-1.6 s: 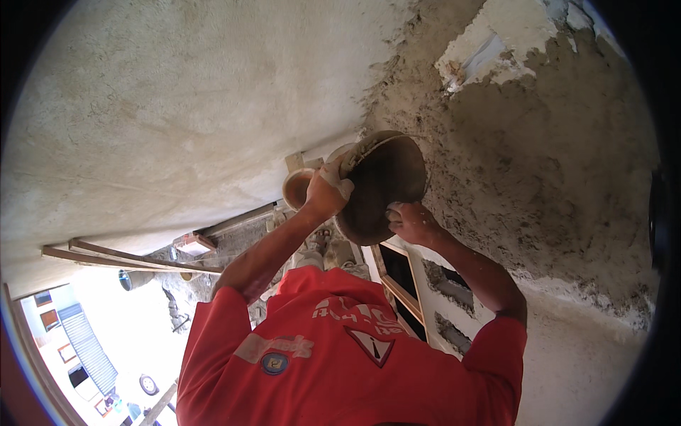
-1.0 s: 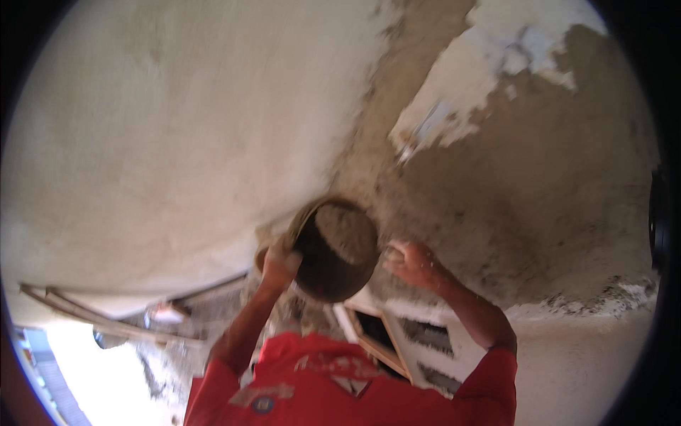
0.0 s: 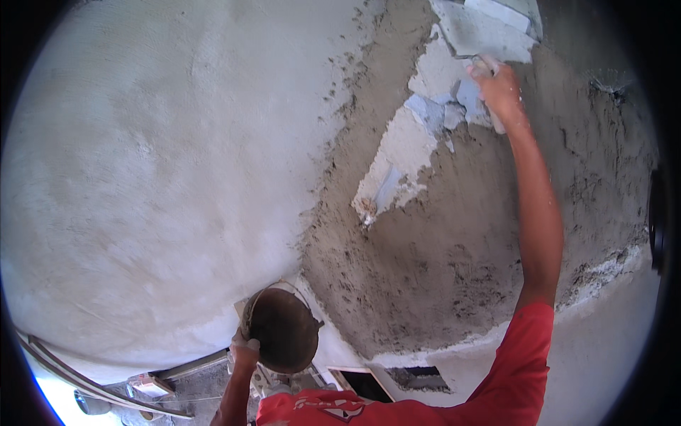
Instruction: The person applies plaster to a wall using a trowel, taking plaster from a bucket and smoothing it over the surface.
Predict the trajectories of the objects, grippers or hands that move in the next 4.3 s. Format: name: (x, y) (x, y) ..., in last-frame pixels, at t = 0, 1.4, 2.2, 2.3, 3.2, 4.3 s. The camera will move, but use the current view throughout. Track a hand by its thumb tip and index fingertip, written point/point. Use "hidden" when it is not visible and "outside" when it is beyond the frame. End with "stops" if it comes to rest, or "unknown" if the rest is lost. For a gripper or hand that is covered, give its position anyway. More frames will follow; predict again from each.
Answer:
plaster-coated bucket with wire handle: (281, 329) (323, 311) (281, 312) (275, 315) (316, 315) (335, 311)
wooden-handled trowel: (471, 64) (340, 325) (380, 77) (398, 47) (366, 291) (339, 333)
left hand: (252, 341)/(250, 325) (289, 318)/(289, 297) (248, 327)/(247, 307) (244, 329)/(243, 311) (286, 318)/(284, 296) (305, 317)/(302, 293)
right hand: (468, 71)/(476, 58) (357, 340)/(359, 326) (448, 126)/(430, 84) (459, 76)/(436, 49) (390, 305)/(383, 289) (343, 342)/(343, 329)

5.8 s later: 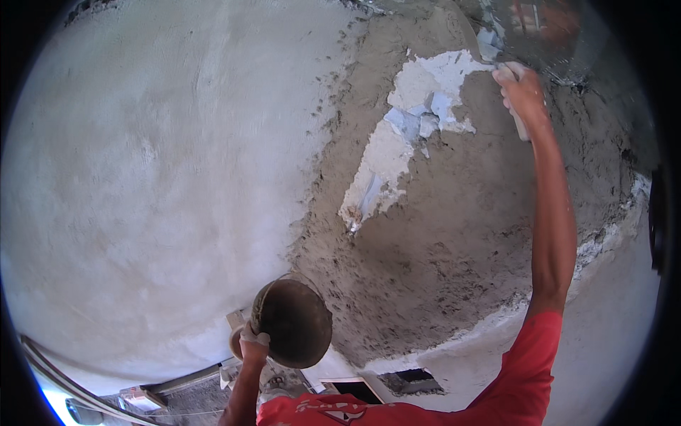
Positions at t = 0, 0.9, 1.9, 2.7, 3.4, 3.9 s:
plaster-coated bucket with wire handle: (292, 322) (328, 311) (330, 322) (325, 339) (299, 379) (290, 381)
wooden-handled trowel: (484, 64) (350, 295) (333, 342) (345, 351) (314, 385) (306, 387)
left hand: (262, 332)/(258, 318) (298, 313)/(296, 293) (299, 331)/(301, 314) (297, 352)/(294, 337) (286, 391)/(281, 384) (280, 392)/(272, 384)
right hand: (492, 75)/(496, 65) (365, 313)/(360, 300) (345, 355)/(346, 344) (384, 348)/(385, 340) (348, 424)/(359, 416) (364, 410)/(366, 408)

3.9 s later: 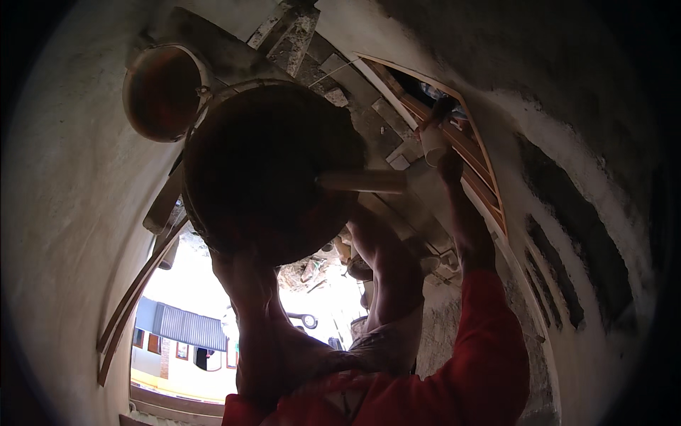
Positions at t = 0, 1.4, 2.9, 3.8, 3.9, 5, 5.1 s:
plaster-coated bucket with wire handle: (272, 174) (323, 178) hidden hidden hidden hidden hidden
wooden-handled trowel: (325, 180) (368, 199) hidden hidden hidden hidden hidden
white cup: (434, 146) (414, 233) hidden hidden hidden hidden hidden
left hand: (252, 246)/(227, 215) (279, 243)/(259, 210) unknown
right hand: (440, 154)/(444, 149) (456, 179)/(466, 159) unknown

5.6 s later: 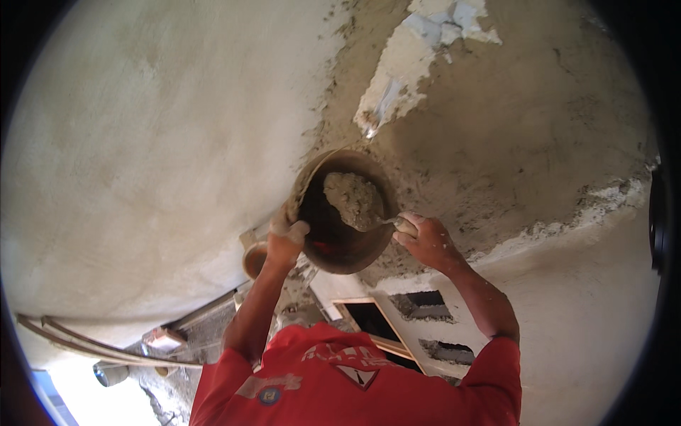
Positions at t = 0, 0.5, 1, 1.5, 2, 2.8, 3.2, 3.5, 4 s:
plaster-coated bucket with wire handle: (344, 212) (297, 209) (300, 223) (335, 215) (358, 215) (340, 198) (316, 191) (297, 193) (305, 213)
wooden-handled trowel: (372, 212) (408, 60) (455, 123) (359, 208) (384, 210) (355, 212) (368, 151) (367, 70) (559, 63)
left hand: (301, 225)/(303, 204) (263, 234)/(263, 210) (267, 238)/(264, 218) (296, 223)/(297, 199) (320, 222)/(322, 193) (303, 217)/(299, 194) (280, 216)/(279, 195) (265, 219)/(263, 197) (271, 232)/(270, 214)
right hand: (398, 235)/(404, 215) (460, 82)/(450, 71) (472, 139)/(470, 127) (372, 229)/(364, 207) (395, 236)/(395, 224) (369, 233)/(375, 220) (396, 179)/(401, 165) (430, 97)/(419, 73) (562, 66)/(566, 63)

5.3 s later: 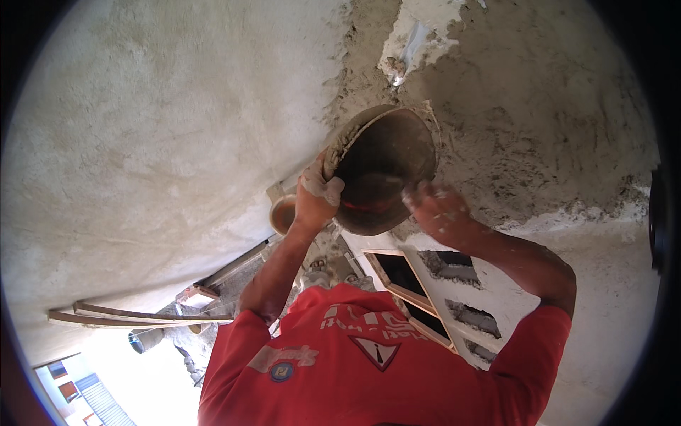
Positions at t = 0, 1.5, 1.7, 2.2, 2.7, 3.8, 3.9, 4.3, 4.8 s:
plaster-coated bucket with wire handle: (380, 169) (368, 155) (353, 145) (335, 154) (353, 176) (389, 164) (399, 169) (390, 171) (392, 182)
wooden-handled trowel: (399, 189) (395, 172) (422, 127) hidden (577, 137) (409, 167) (410, 152) (418, 159) (398, 210)
left hand: (337, 181)/(336, 155) (322, 175)/(320, 151) (310, 173)/(310, 147) (296, 184)/(293, 159) (316, 198)/(315, 174) (346, 180)/(346, 151) (353, 182)/(352, 152) (353, 190)/(352, 154) (360, 199)/(363, 166)
right hand: (421, 210)/(412, 187) (418, 197)/(423, 188) (453, 168)/(462, 149) unknown

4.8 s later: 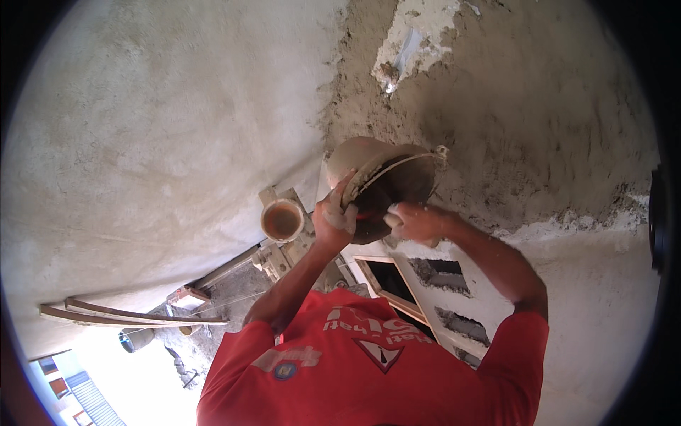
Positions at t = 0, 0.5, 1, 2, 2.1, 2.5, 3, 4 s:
plaster-coated bucket with wire handle: (381, 189) (389, 178) (381, 165) (329, 140) (328, 142) (327, 158) (345, 153) (363, 163)
wooden-handled trowel: (387, 216) (395, 209) (386, 190) outside outside hidden (384, 177) (379, 176)
left hand: (348, 205)/(351, 171) (366, 202)/(364, 163) (338, 188)/(334, 163) (292, 178)/(289, 157) (293, 179)/(290, 158) (292, 189)/(289, 168) (309, 187)/(305, 167) (315, 177)/(313, 150)
right hand: (399, 231)/(398, 224) (399, 224)/(399, 209) (400, 216)/(399, 204) (477, 15)/outside outside unknown

